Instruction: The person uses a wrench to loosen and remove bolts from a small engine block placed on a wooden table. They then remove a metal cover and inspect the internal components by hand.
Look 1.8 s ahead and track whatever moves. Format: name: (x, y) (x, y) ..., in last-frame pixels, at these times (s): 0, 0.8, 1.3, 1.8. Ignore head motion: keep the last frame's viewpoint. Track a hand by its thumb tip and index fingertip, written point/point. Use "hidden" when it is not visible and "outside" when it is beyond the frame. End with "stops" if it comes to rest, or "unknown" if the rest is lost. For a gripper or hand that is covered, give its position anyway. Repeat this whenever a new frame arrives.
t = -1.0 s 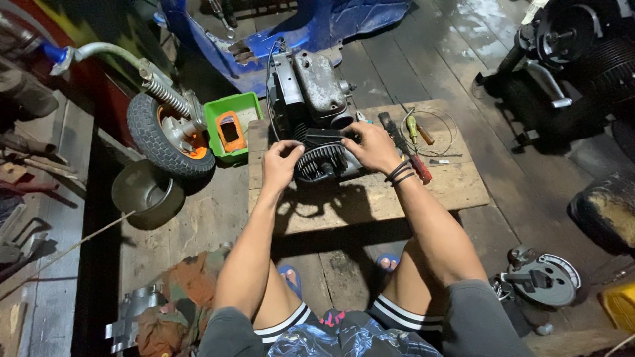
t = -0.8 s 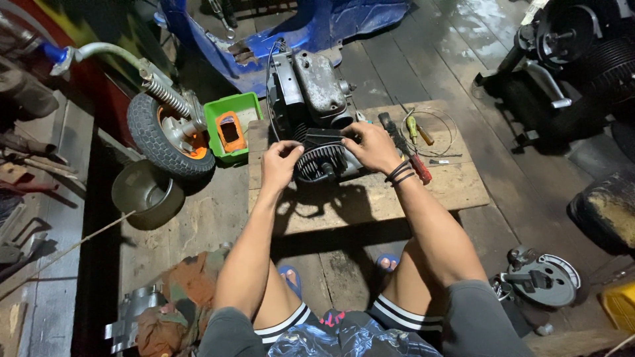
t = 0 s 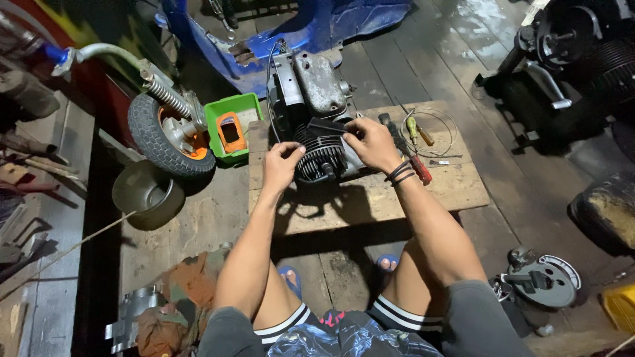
flat black cover piece: (328, 127) (343, 124) (358, 136) (353, 140)
left hand: (304, 150)/(300, 144) (299, 146)/(296, 144) (292, 144)/(291, 139) (296, 157)/(294, 148)
right hand: (346, 134)/(344, 129) (353, 131)/(353, 123) (383, 138)/(373, 130) (372, 146)/(370, 140)

